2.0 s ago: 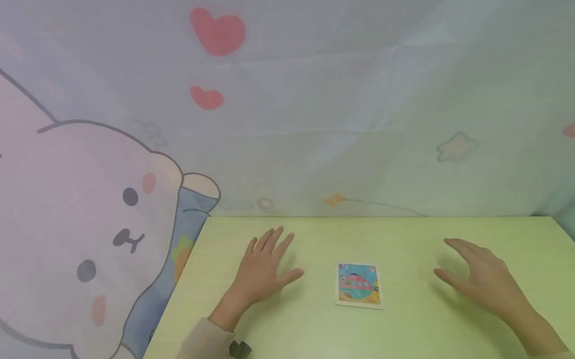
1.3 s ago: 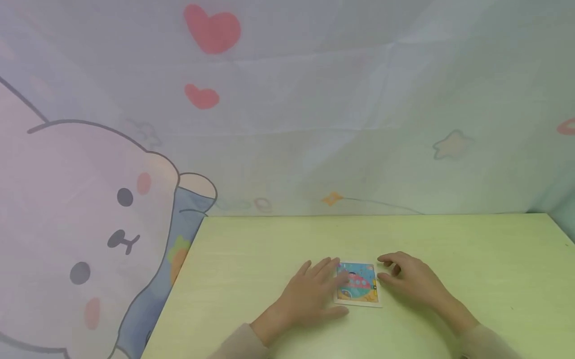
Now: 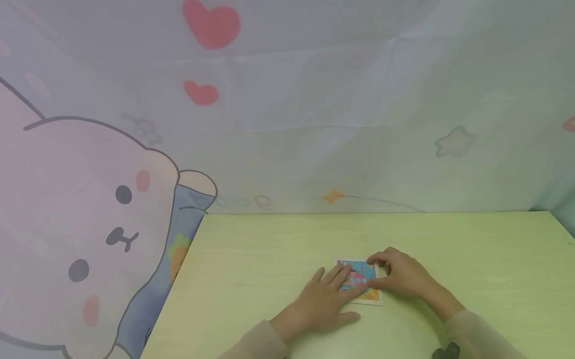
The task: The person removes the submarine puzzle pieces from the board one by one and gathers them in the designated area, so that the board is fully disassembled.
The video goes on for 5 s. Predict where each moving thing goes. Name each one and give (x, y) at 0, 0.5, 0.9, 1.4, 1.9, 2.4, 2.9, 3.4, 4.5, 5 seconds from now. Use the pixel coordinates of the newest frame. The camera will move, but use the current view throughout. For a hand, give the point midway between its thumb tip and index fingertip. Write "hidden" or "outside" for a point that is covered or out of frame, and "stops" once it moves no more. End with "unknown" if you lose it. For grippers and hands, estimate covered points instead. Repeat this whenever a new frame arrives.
blue corner puzzle piece: (368, 267) (369, 268) (369, 268) (369, 267) (367, 268) (368, 268) (367, 268) (368, 267) (369, 266) (380, 254)
right hand: (360, 268) (361, 267) (361, 266) (361, 265) (363, 260) (364, 259) (365, 261) (365, 261) (366, 258) (376, 248)

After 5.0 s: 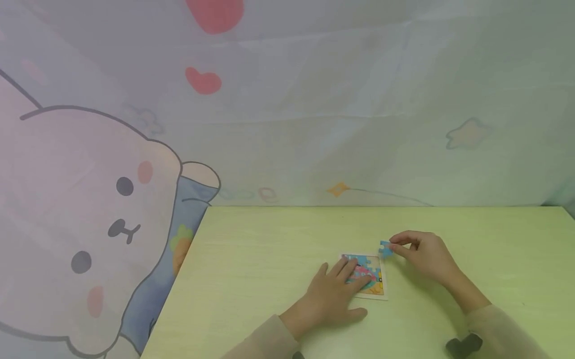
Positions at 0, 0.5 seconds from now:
blue corner puzzle piece: (385, 249) (428, 253)
right hand: (381, 243) (421, 243)

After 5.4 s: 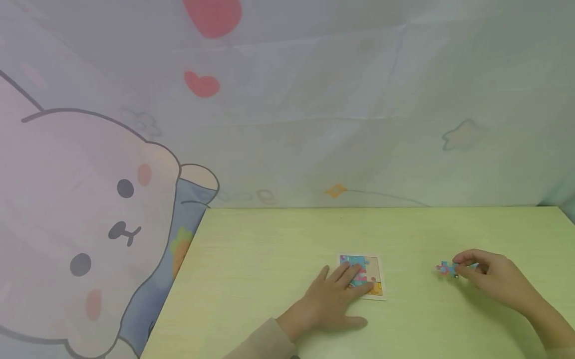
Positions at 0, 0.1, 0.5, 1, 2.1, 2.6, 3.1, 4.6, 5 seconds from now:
pink and blue edge puzzle piece: (447, 269) (456, 271) (482, 280) (483, 280) (479, 274) stops
yellow corner puzzle piece: (377, 289) (377, 289) (377, 289) (377, 289) (377, 289) (377, 289) (374, 281) (375, 278) (396, 273)
right hand: (441, 260) (449, 262) (470, 266) (470, 266) (398, 266) (370, 272) (368, 273) (369, 268) (388, 263)

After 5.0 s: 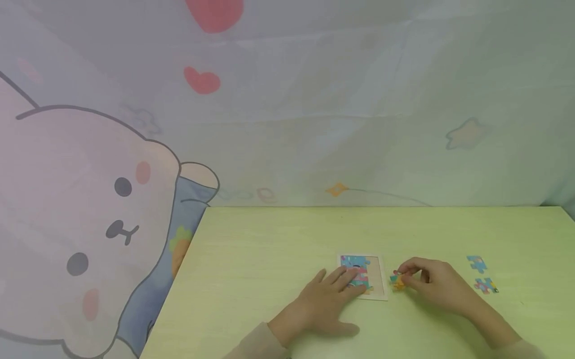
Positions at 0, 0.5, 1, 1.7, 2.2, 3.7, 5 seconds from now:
yellow corner puzzle piece: (398, 281) (456, 289) (497, 306) (502, 310) stops
right hand: (390, 270) (445, 276) (482, 288) (479, 287) (428, 273) (357, 258) (356, 257)

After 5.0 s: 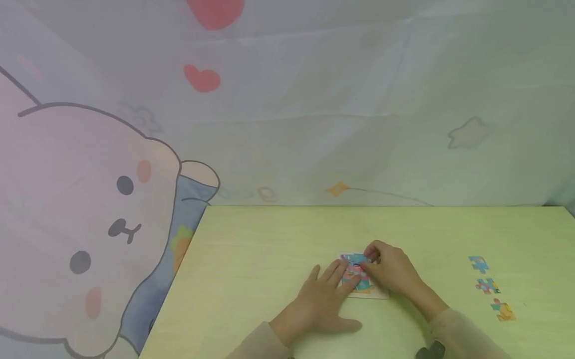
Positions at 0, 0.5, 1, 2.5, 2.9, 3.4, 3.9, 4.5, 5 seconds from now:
blue edge puzzle piece: (358, 259) (359, 257) (384, 255) (458, 261) stops
right hand: (357, 256) (358, 250) (380, 249) (447, 252) (447, 248) (421, 248) (384, 255) (356, 263) (357, 267)

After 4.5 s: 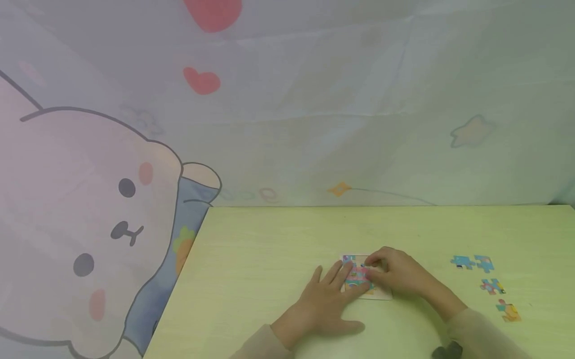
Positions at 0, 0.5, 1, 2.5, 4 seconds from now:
pink puzzle piece: (361, 274) (362, 274) (363, 273) (363, 269) (465, 280)
right hand: (359, 263) (359, 268) (360, 267) (359, 262) (452, 268)

